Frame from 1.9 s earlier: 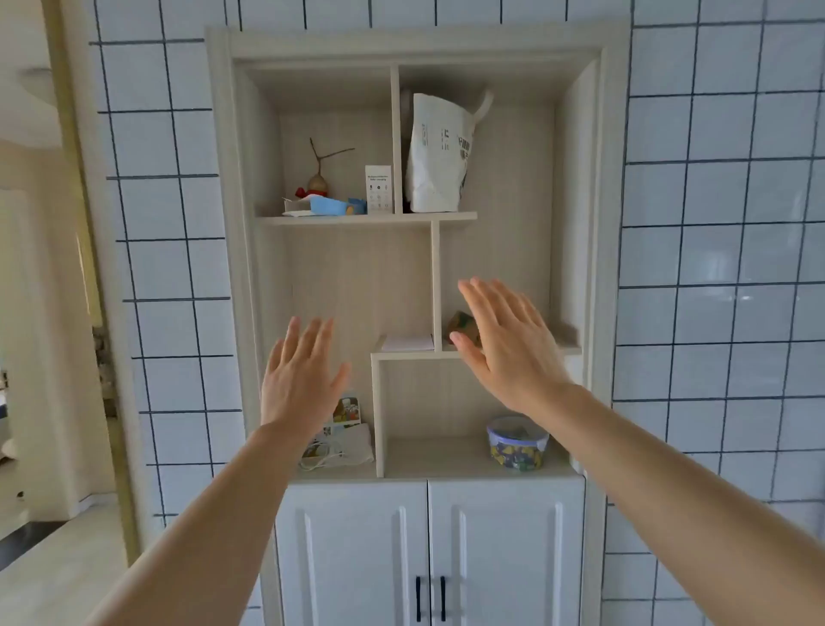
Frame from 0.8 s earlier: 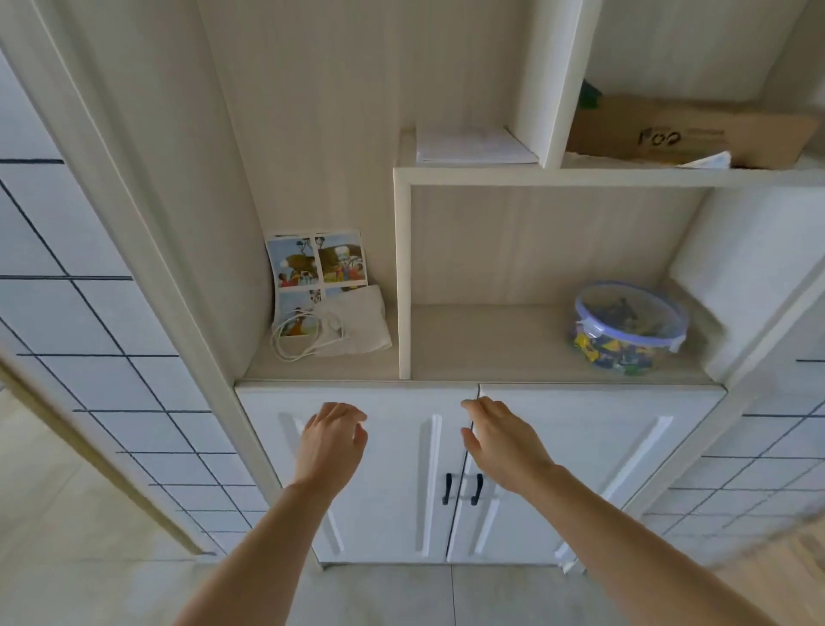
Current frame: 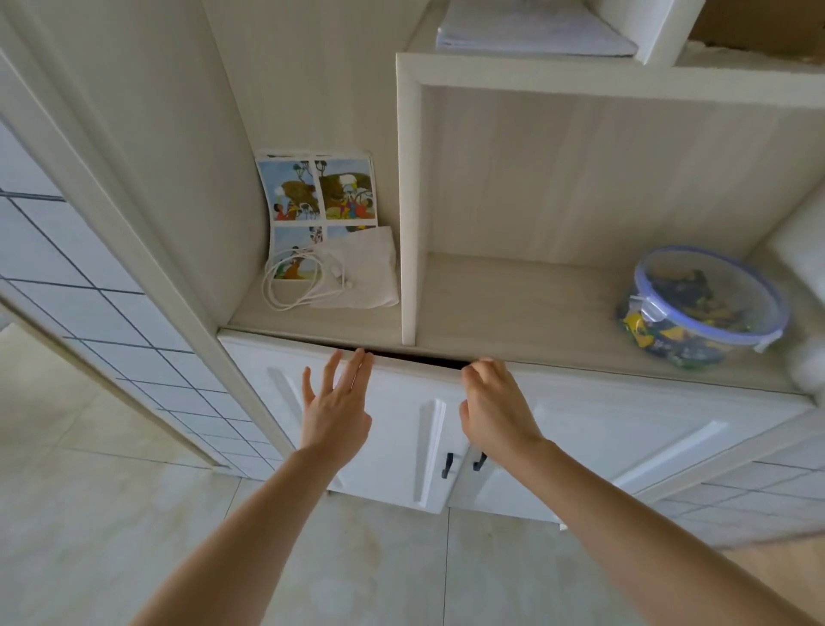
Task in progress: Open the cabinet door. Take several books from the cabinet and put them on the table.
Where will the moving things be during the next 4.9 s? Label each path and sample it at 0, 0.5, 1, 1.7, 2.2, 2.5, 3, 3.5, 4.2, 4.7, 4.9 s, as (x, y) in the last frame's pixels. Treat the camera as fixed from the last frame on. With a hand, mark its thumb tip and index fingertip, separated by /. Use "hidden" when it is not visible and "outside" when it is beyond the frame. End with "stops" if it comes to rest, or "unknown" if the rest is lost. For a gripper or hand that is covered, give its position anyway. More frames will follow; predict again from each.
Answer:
white cabinet door with black handle: (383, 432) (343, 492) (266, 550) (157, 519) (148, 533) (246, 435) stops
stack of books with blue cartoon picture book cover: hidden (416, 391) (416, 391) (416, 391) (416, 391) (416, 391) (416, 391) (410, 389) (412, 384) (429, 372) (435, 373)
left hand: (355, 405)/(364, 348) (317, 465)/(331, 417) (264, 516)/(223, 440) (69, 529)/(96, 486) (120, 436)/(138, 413) (252, 426)/(265, 408) (370, 431)/(369, 413) (396, 426)/(387, 401) (416, 430)/(388, 397) (432, 418)/(402, 389) (430, 416)/(408, 388)
right hand: (482, 411)/(476, 396) (390, 515)/(421, 501) outside outside/(38, 582) (274, 521)/(272, 521) (369, 452)/(373, 453) (397, 385)/(406, 388) (384, 363)/(390, 362) (377, 372)/(384, 370) (409, 372)/(422, 369) (417, 376)/(423, 372)

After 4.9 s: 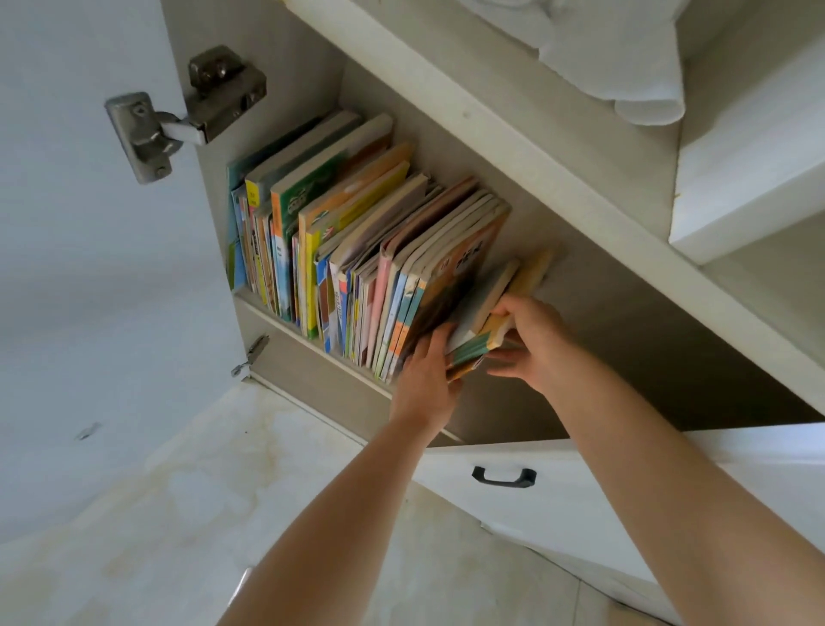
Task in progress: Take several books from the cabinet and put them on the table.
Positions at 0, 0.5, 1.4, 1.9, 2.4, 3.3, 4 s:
stack of books with blue cartoon picture book cover: (490, 316) (442, 360) (407, 374) (387, 378) (307, 510) hidden hidden
left hand: (463, 380)/(449, 321) (413, 434)/(399, 381) (377, 416)/(367, 375) (354, 430)/(341, 401) outside/(193, 501) unknown
right hand: (489, 313)/(492, 309) (423, 381)/(437, 348) (437, 385)/(435, 350) (424, 397)/(425, 365) (400, 521)/(401, 452) unknown

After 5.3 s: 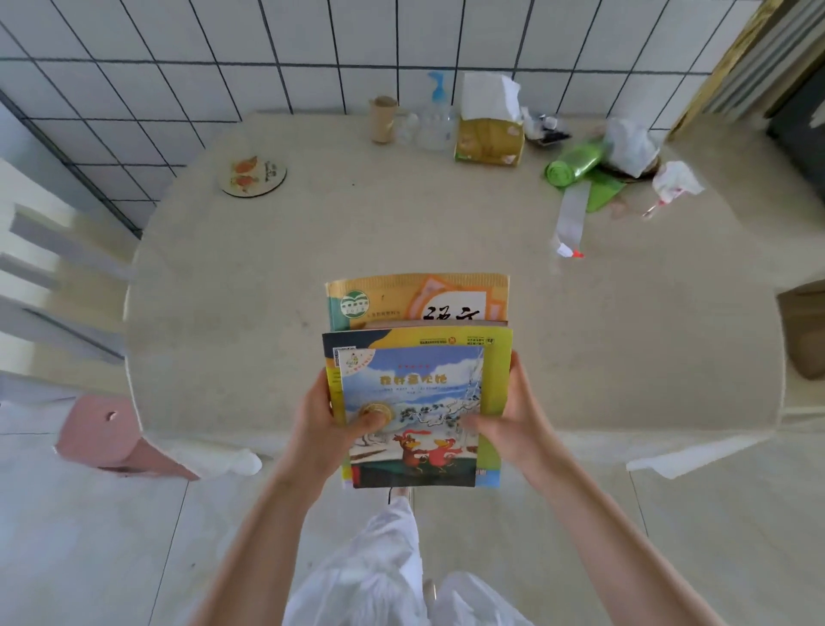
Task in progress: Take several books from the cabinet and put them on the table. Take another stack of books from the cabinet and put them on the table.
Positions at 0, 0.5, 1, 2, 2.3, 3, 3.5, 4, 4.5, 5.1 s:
stack of books with blue cartoon picture book cover: (418, 387) (408, 324) (402, 335) (388, 298) (385, 299) (384, 294) (377, 284) (377, 284) (377, 284) hidden
left hand: (387, 420)/(369, 372) (370, 319)/(365, 299) (371, 334)/(365, 307) (371, 265)/(345, 265) (366, 264)/(344, 264) (364, 263)/(339, 258) (370, 271)/(358, 253) (436, 369)/(446, 358) outside outside
right hand: (459, 421)/(478, 353) (447, 307)/(452, 278) (433, 334)/(437, 312) (415, 270)/(425, 270) (414, 266)/(427, 259) (412, 276)/(423, 261) (443, 280)/(456, 260) (494, 404)/(502, 388) outside unknown

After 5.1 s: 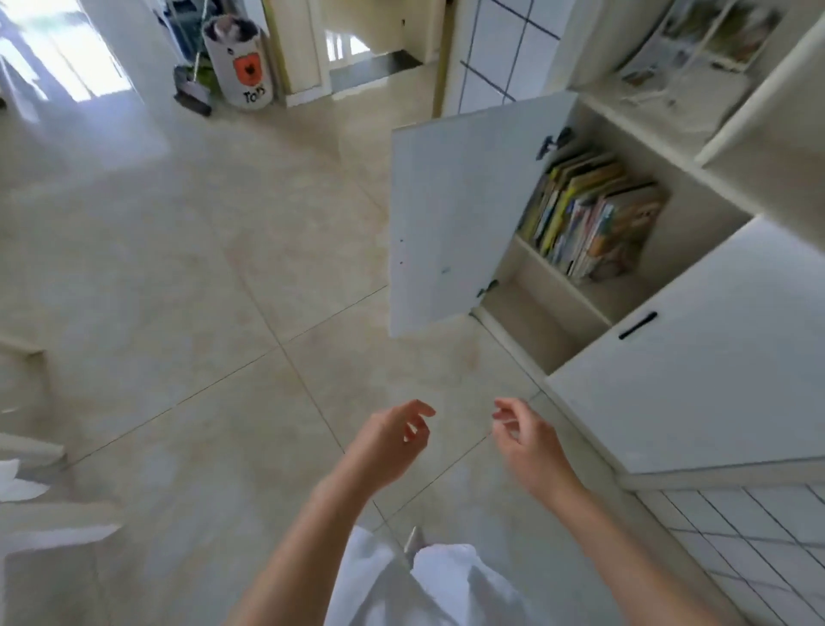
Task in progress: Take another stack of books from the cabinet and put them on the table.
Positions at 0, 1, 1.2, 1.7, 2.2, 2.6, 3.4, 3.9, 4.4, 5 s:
stack of textbooks with orange illustrated cover: (616, 232) (616, 232) (616, 232) (636, 221) (657, 247) (652, 265) (575, 272) (575, 270) (569, 273) (524, 298)
left hand: (422, 430)/(436, 417) (580, 249)/(586, 239) (595, 244)/(595, 229) (608, 226)/(612, 207) (626, 266)/(623, 239) (619, 274)/(617, 251) (560, 265)/(552, 260) (559, 267)/(557, 253) (560, 231)/(542, 241) (523, 282)/(465, 270)
right hand: (499, 425)/(493, 406) (629, 225)/(626, 228) (636, 214)/(632, 221) (632, 173)/(639, 199) (642, 226)/(661, 229) (637, 240)/(651, 247) (604, 268)/(610, 258) (598, 272)/(600, 253) (616, 229)/(609, 225) (563, 261)/(558, 229)

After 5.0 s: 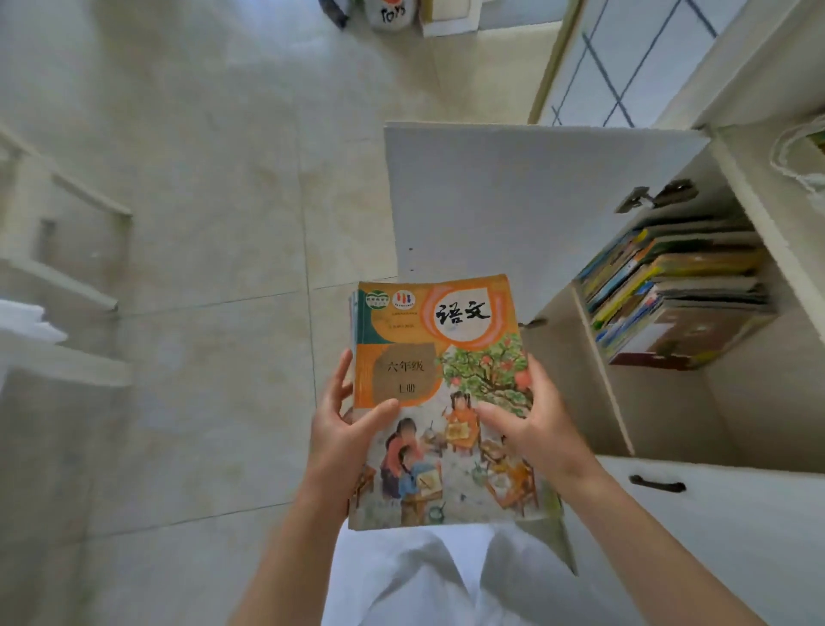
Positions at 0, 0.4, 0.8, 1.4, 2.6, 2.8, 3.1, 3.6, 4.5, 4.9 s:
stack of textbooks with orange illustrated cover: (445, 403) (112, 535) outside outside outside outside outside outside outside outside
left hand: (404, 406)/(354, 351) (130, 541)/(69, 508) outside outside outside outside outside outside outside outside
right hand: (474, 401)/(494, 349) (192, 496)/(214, 396) outside outside outside outside outside outside outside outside

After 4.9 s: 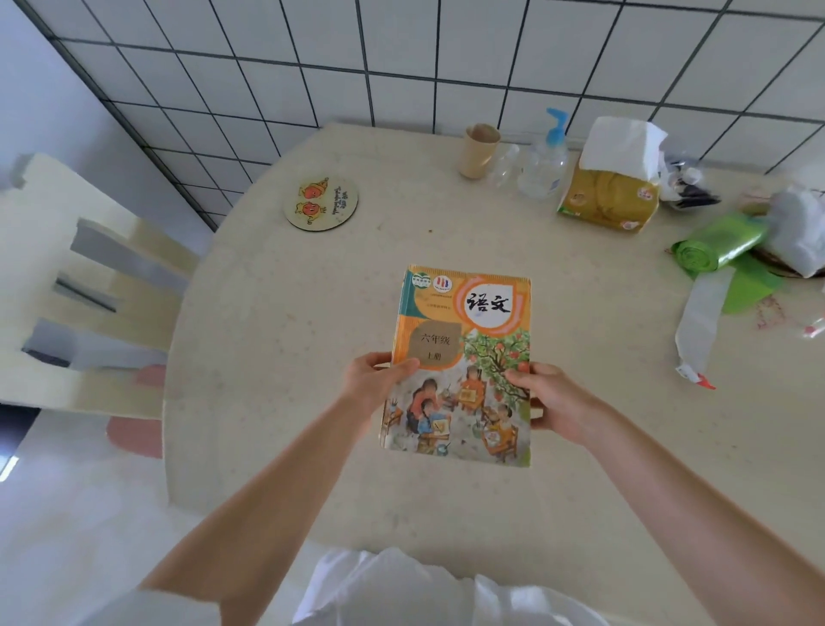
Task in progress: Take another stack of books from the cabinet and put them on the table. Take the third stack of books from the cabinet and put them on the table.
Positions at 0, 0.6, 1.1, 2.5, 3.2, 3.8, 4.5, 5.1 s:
stack of textbooks with orange illustrated cover: (460, 365) (455, 354) (457, 351) (462, 394) hidden hidden hidden hidden
left hand: (420, 362)/(404, 360) (411, 351)/(398, 347) (406, 355)/(409, 346) outside outside unknown
right hand: (501, 373)/(498, 376) (497, 363)/(493, 368) (498, 357)/(498, 359) outside outside unknown

